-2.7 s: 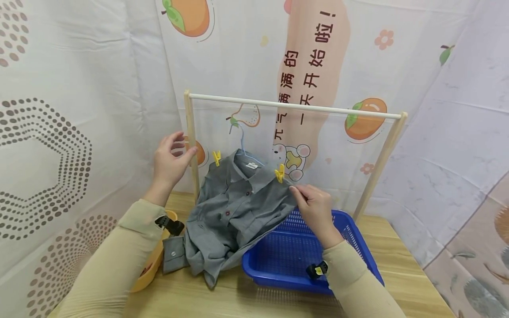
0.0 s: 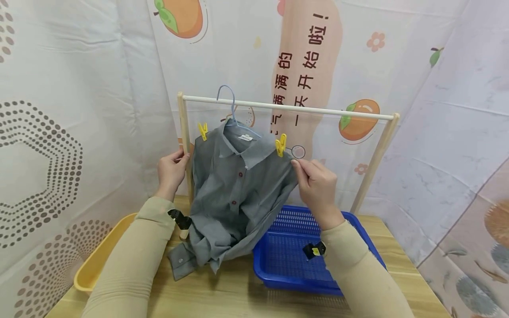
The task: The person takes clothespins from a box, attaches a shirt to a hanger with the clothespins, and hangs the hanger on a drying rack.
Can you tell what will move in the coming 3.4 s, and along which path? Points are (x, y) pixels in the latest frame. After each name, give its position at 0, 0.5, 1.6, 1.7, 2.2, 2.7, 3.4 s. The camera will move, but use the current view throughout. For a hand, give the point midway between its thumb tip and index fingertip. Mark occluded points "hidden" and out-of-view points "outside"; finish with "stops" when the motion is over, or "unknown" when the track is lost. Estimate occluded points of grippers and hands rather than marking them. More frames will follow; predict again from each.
grey shirt pinned to a blue hanger with yellow clothespins: (237, 187) (236, 178) (229, 193) (228, 194) stops
right hand: (293, 163) (288, 147) (268, 157) (267, 159) (262, 169) (259, 177) unknown

